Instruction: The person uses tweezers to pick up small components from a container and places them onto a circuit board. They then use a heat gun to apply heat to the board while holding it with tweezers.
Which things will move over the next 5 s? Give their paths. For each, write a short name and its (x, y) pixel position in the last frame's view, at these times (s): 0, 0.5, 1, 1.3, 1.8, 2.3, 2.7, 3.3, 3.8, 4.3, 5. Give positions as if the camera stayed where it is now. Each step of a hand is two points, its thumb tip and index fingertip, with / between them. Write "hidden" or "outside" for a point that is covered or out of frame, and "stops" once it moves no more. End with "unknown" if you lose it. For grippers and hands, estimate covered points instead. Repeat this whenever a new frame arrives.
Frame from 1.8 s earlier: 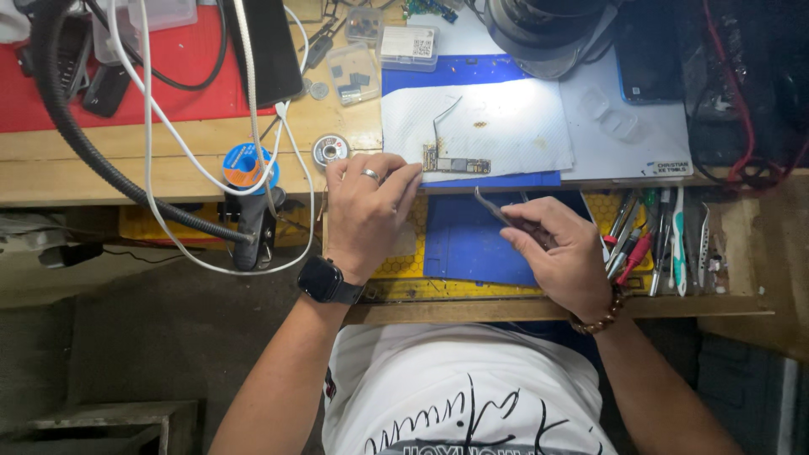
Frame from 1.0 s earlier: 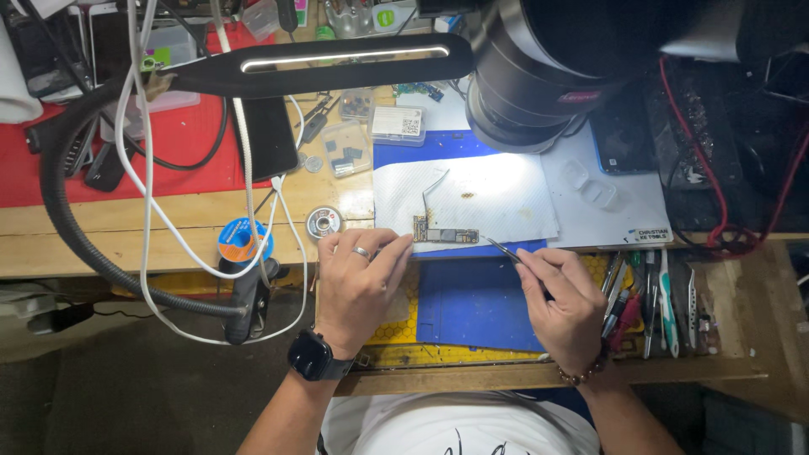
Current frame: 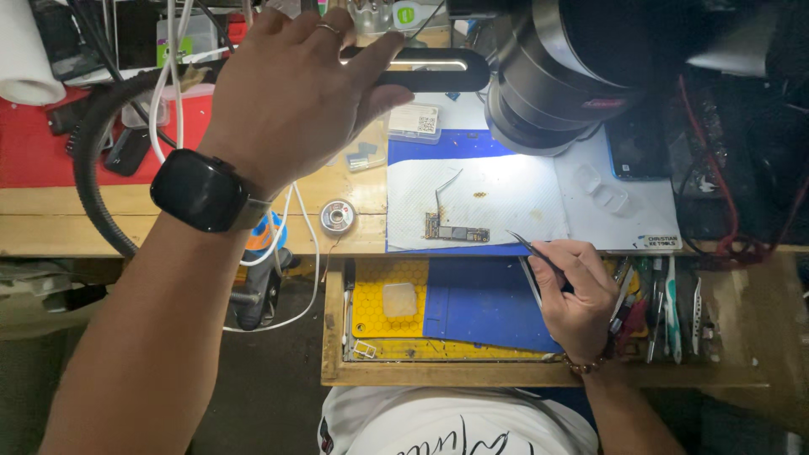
curved metal tweezers: (540, 255) (536, 257) (535, 262) (535, 265) (507, 261) (483, 257) (466, 254) (467, 257) (467, 257) (519, 255) (529, 265)
black gooseneck LED lamp: (322, 72) (347, 112) (372, 131) (372, 132) (364, 134) stops
left hand: (400, 95)/(381, 39) (411, 150)/(384, 88) (440, 168)/(408, 102) (437, 178)/(416, 92) (387, 249)/(387, 233) (411, 262)/(409, 249) (414, 268)/(411, 250) (412, 267)/(414, 252) (411, 268)/(413, 253) (421, 268)/(411, 244) (423, 262)/(414, 240)
right hand: (531, 258)/(538, 244) (531, 258)/(537, 246) (530, 264)/(537, 251) (529, 265)/(536, 252) (512, 270)/(515, 257) (493, 267)/(493, 258) (474, 262)/(473, 251) (480, 265)/(478, 255) (479, 267)/(478, 256) (525, 261)/(528, 255) (535, 272)/(540, 263)

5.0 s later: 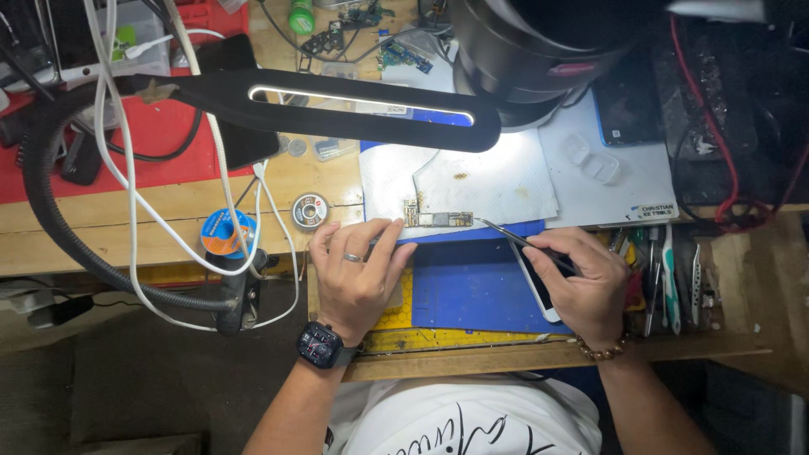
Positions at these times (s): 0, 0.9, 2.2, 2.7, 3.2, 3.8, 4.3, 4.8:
curved metal tweezers: (523, 243) (519, 237) (515, 234) (535, 238) (574, 267) (543, 297) (545, 277) (546, 291)
left hand: (410, 246)/(398, 225) (410, 249)/(400, 227) (408, 249)/(396, 225) (409, 261)/(393, 232) outside outside (74, 30)/outside (107, 329)/(27, 216)
right hand: (530, 250)/(535, 240) (526, 244)/(528, 234) (524, 243)/(527, 233) (544, 246)/(546, 236) (580, 284)/(582, 267) (552, 307)/(558, 294) (550, 288)/(553, 273) (552, 303)/(555, 289)

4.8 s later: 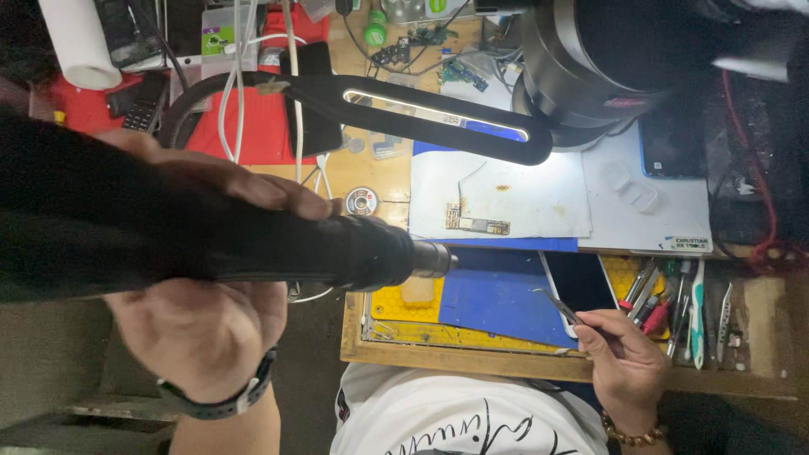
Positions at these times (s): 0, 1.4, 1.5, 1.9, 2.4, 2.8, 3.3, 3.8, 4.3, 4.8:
curved metal tweezers: (574, 317) (550, 236) (553, 239) (552, 235) (553, 237) (554, 238) (558, 238) stops
black hot air gun: (215, 234) (361, 224) (369, 227) (390, 219) (356, 205) (337, 205) (329, 204) (325, 205) (343, 197) (333, 211)
left hand: (210, 267)/(164, 167) (415, 257)/(400, 231) (413, 267)/(393, 221) (438, 251)/(426, 228) (405, 235)/(392, 203) (385, 234)/(372, 207) (364, 232)/(355, 202) (368, 230)/(357, 204) (386, 226)/(370, 192) (381, 240)/(369, 214)
right hand: (579, 330)/(583, 317) (562, 239)/(564, 235) (564, 244)/(568, 238) (562, 239)/(567, 234) (565, 239)/(568, 235) (563, 241)/(568, 237) stops

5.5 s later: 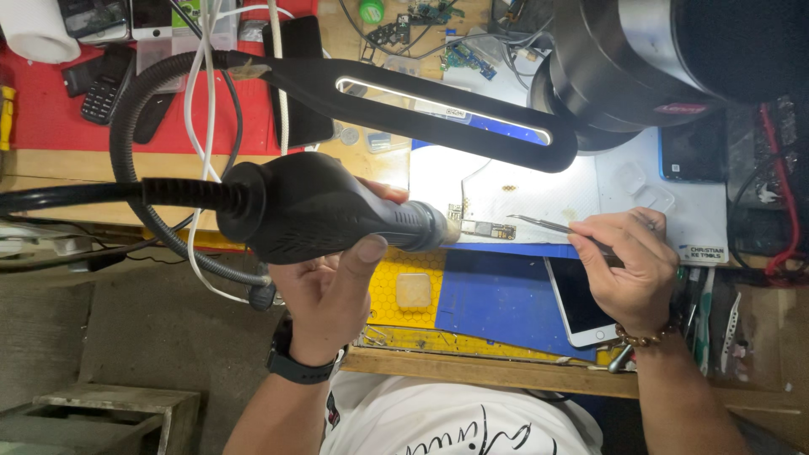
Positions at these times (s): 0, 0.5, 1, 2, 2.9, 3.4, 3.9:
black hot air gun: (331, 211) (316, 213) (317, 210) (383, 223) (421, 221) (419, 224) (405, 212)
left hand: (382, 246)/(362, 197) (371, 243)/(358, 209) (372, 244)/(356, 209) (439, 257)/(426, 227) (476, 255)/(461, 222) (475, 259)/(458, 220) (463, 247)/(452, 216)

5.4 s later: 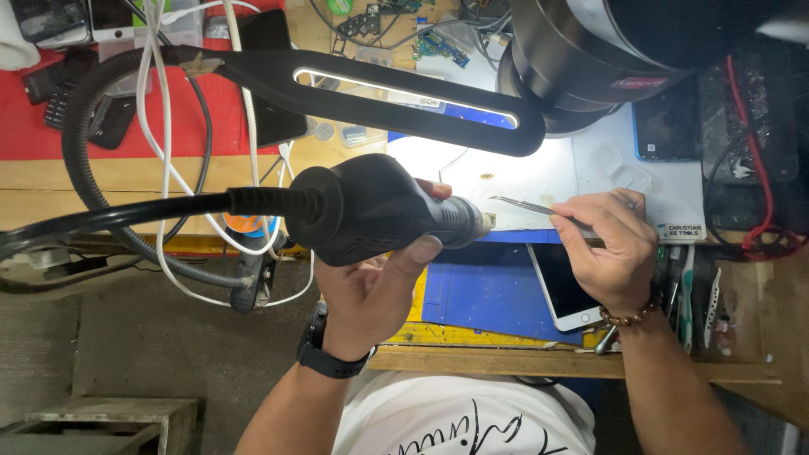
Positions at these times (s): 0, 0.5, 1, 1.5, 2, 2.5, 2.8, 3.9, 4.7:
black hot air gun: (379, 211) (333, 212) (307, 212) (315, 212) (344, 210) (388, 207) (390, 205) (327, 199) (288, 199)
left hand: (440, 246)/(424, 214) (393, 241)/(376, 212) (372, 242)/(352, 210) (377, 243)/(357, 211) (408, 243)/(390, 213) (447, 242)/(426, 199) (450, 240)/(433, 208) (387, 229)/(370, 200) (349, 227)/(333, 203)

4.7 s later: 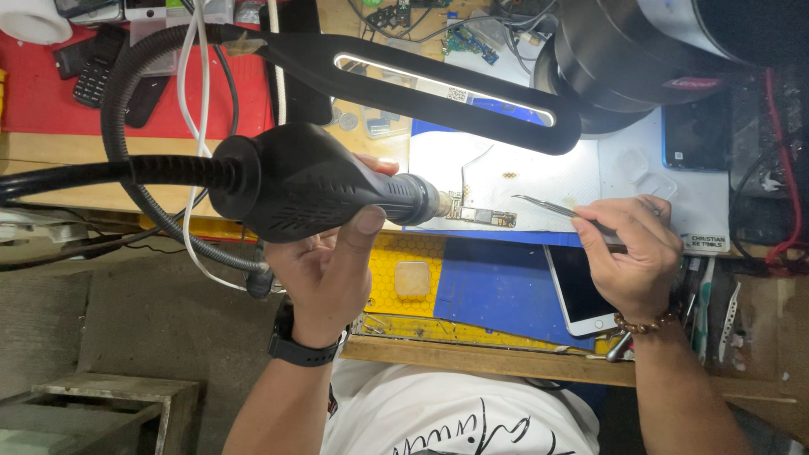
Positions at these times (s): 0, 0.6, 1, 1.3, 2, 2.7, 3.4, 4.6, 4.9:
black hot air gun: (324, 185) (333, 174) (333, 177) (329, 189) (351, 202) (413, 212) (430, 204) (377, 214) (347, 213)
left hand: (383, 216)/(367, 192) (395, 206)/(376, 177) (396, 213)/(375, 180) (393, 221)/(374, 191) (414, 235)/(397, 208) (472, 249)/(455, 215) (493, 240)/(476, 206) (437, 244)/(418, 213) (411, 242)/(396, 215)

